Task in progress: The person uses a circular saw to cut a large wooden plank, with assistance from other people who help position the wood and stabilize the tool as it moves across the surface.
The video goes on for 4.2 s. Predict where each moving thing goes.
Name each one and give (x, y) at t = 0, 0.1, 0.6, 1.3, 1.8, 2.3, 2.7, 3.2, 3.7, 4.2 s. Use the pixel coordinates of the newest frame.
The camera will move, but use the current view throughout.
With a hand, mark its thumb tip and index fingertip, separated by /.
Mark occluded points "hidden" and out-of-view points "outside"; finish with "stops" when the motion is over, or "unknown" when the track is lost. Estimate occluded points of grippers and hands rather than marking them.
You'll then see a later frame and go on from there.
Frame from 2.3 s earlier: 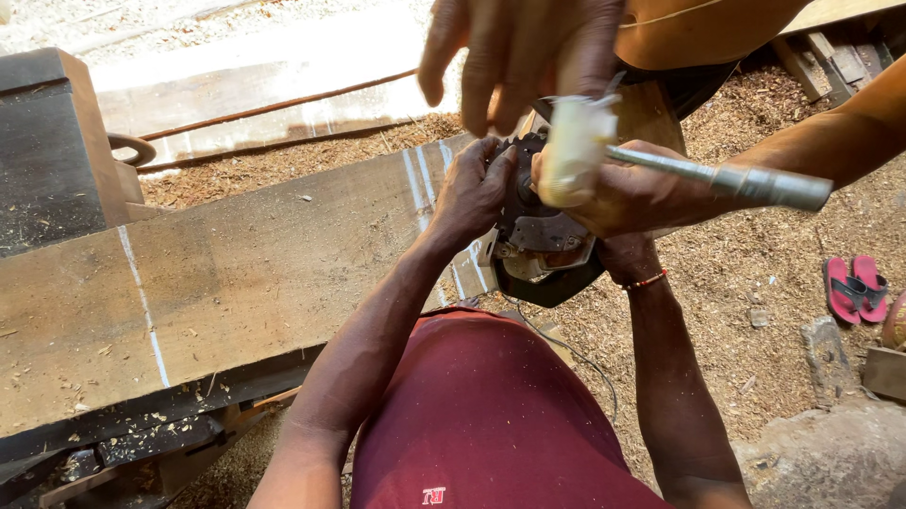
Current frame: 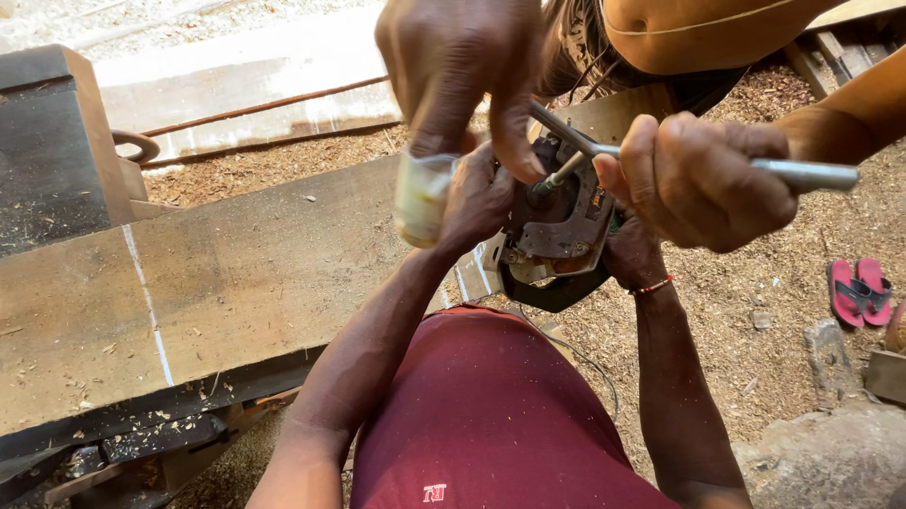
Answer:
green handheld circular saw: (558, 226) (557, 231) (570, 230) (555, 245) (555, 235) (555, 235) (550, 231) (549, 230) stops
left hand: (526, 158)/(519, 160) (517, 129)/(513, 128) (521, 144)/(521, 153) (529, 184)/(525, 180) (521, 165)/(521, 171) (514, 154)/(511, 178) (509, 154)/(510, 169) (512, 151)/(512, 171) (513, 156)/(510, 176) (511, 155)/(506, 179)
right hand: (575, 220)/(580, 202) (577, 223)/(584, 210) (584, 225)/(588, 221) (588, 197)/(552, 247) (542, 231)/(488, 265) (549, 211)/(490, 253) (554, 224)/(492, 253) (546, 228)/(503, 292) (674, 135)/(716, 141) (660, 109)/(714, 94)

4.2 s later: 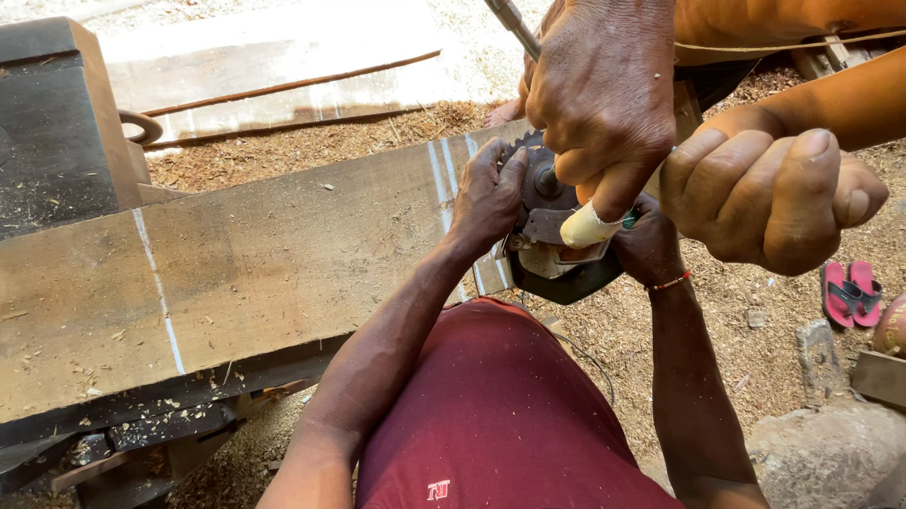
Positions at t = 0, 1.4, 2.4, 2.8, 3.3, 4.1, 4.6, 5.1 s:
green handheld circular saw: (561, 223) (573, 227) (576, 234) (578, 236) (562, 233) (557, 224) (563, 213) (575, 210)
left hand: (524, 149)/(518, 174) (521, 147)/(525, 162) (546, 156)/(529, 170) (546, 161)/(527, 171) (537, 175)/(523, 172) (527, 144)/(526, 163) (532, 141)/(536, 152) (546, 122)/(540, 159)
right hand: (698, 108)/(756, 95) (655, 162)/(721, 135) (670, 187)/(740, 163) (650, 199)/(717, 176) (584, 220)/(592, 201) (580, 216)/(590, 198) (585, 211)/(593, 195) (586, 216)/(597, 193)

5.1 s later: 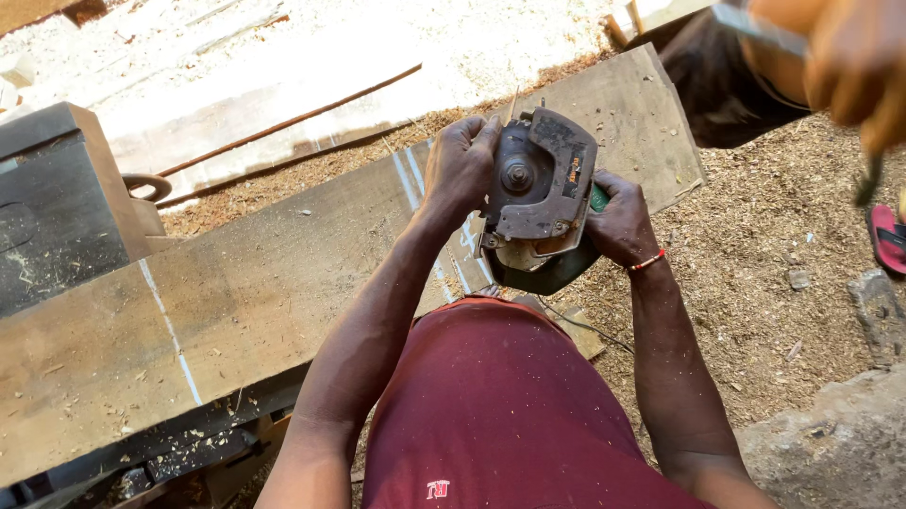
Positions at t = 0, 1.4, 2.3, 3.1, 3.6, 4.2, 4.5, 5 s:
green handheld circular saw: (544, 201) (556, 210) (565, 222) (523, 218) (513, 213) (547, 212) (555, 213) (562, 214)
left hand: (495, 121)/(496, 157) (504, 139)/(508, 145) (521, 162)/(521, 155) (497, 161)/(495, 151) (486, 155)/(484, 146) (500, 137)/(503, 143) (506, 142)/(510, 146) (516, 144)/(518, 150)
right hand: (558, 204)/(569, 179) (589, 246)/(578, 225) (592, 254)/(581, 232) (565, 258)/(573, 231) (556, 249)/(566, 224) (581, 249)/(582, 220) (588, 243)/(584, 214) (596, 243)/(584, 216)

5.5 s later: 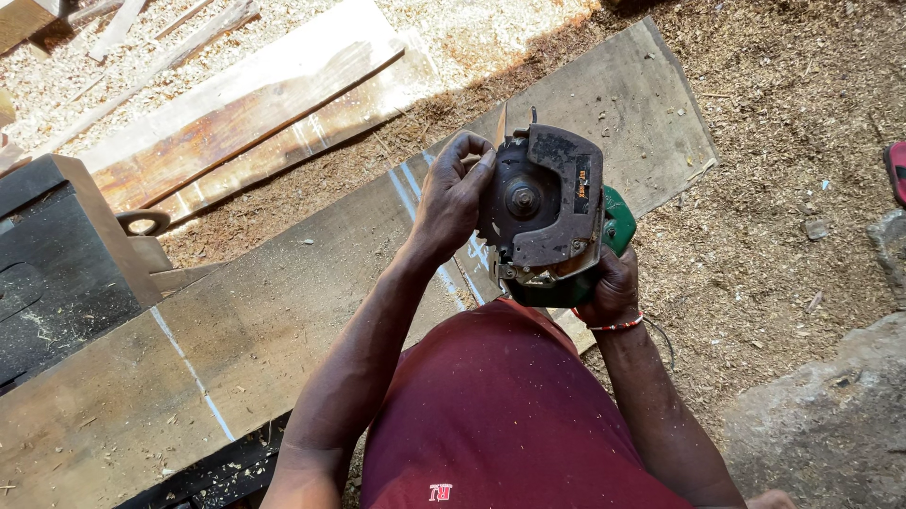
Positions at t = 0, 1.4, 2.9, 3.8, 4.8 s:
left hand: (492, 153)/(496, 159) (456, 159)/(471, 173) (468, 194)/(477, 202) (463, 188)/(474, 199) (432, 156)/(440, 164)
right hand: (595, 236)/(580, 212) (603, 244)/(591, 215) (610, 235)/(595, 209) (612, 234)/(597, 207) (595, 237)/(585, 202)

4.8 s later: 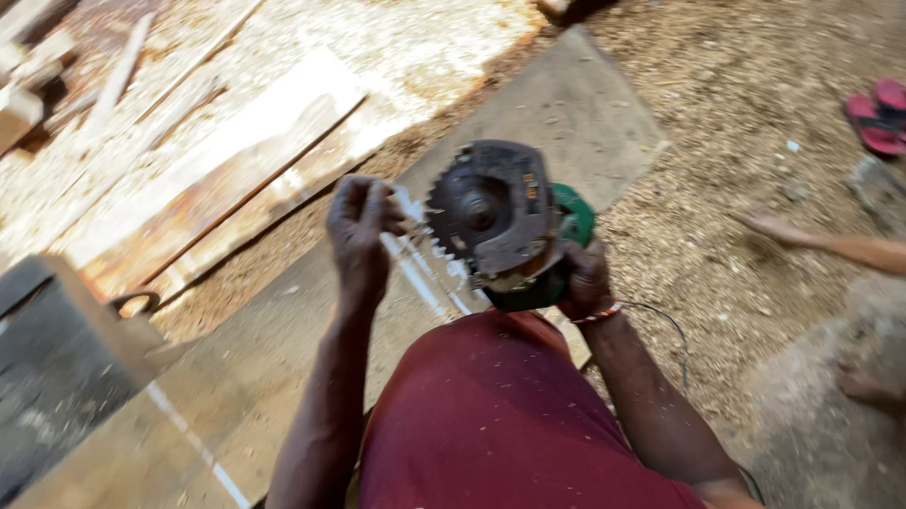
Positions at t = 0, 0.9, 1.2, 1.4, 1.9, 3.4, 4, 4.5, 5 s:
green handheld circular saw: (507, 226) (499, 225) (511, 224) (513, 224) (511, 226) (489, 251) (502, 209) (504, 209) (490, 230)
long thin rusty metal rod: hidden (530, 110) (530, 110) (530, 110) (530, 110) (530, 110) (530, 110) (249, 129) (223, 113)
left hand: (380, 186)/(390, 193) (415, 94)/(427, 86) (395, 73)/(401, 61) (411, 79)/(417, 70) (436, 175)/(443, 162) (450, 188)/(442, 176) (450, 192)/(442, 175) (446, 186)/(440, 171) (418, 170)/(418, 137)
right hand: (554, 238)/(541, 206) (548, 235)/(533, 210) (553, 236)/(538, 213) (558, 235)/(541, 214) (564, 231)/(546, 216) (434, 133)/(422, 134) (282, 137)/(272, 128) (436, 211)/(400, 200) (376, 210)/(305, 261)

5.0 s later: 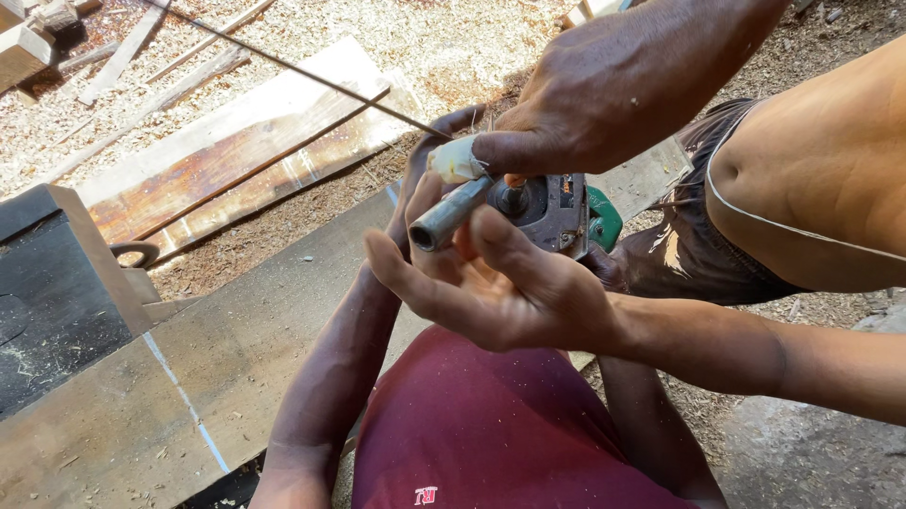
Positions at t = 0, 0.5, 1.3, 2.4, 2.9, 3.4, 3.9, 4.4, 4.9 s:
green handheld circular saw: (549, 223) (534, 230) (498, 247) (495, 236) (495, 239) (510, 247) (511, 245) (512, 255) (522, 247)
long thin rusty metal rod: (300, 72) (374, 83) (381, 107) (390, 90) (375, 72) (359, 73) (386, 45) (403, 49) (417, 48)
left hand: (474, 159)/(474, 128) (355, 39)/(409, 64) (393, 53)/(431, 89) (478, 79)/(461, 50) (419, 61)/(435, 46) (395, 56)/(439, 96) (416, 35)/(454, 81) (429, 39)/(465, 86) (441, 30)/(476, 81)
right hand: (450, 186)/(388, 223) (471, 211)/(459, 236) (618, 161)/(645, 144) (552, 193)/(586, 193) (543, 184)/(589, 171) (550, 167)/(612, 174) (550, 174)/(618, 184) (551, 145)/(607, 169) (568, 155)/(617, 162)

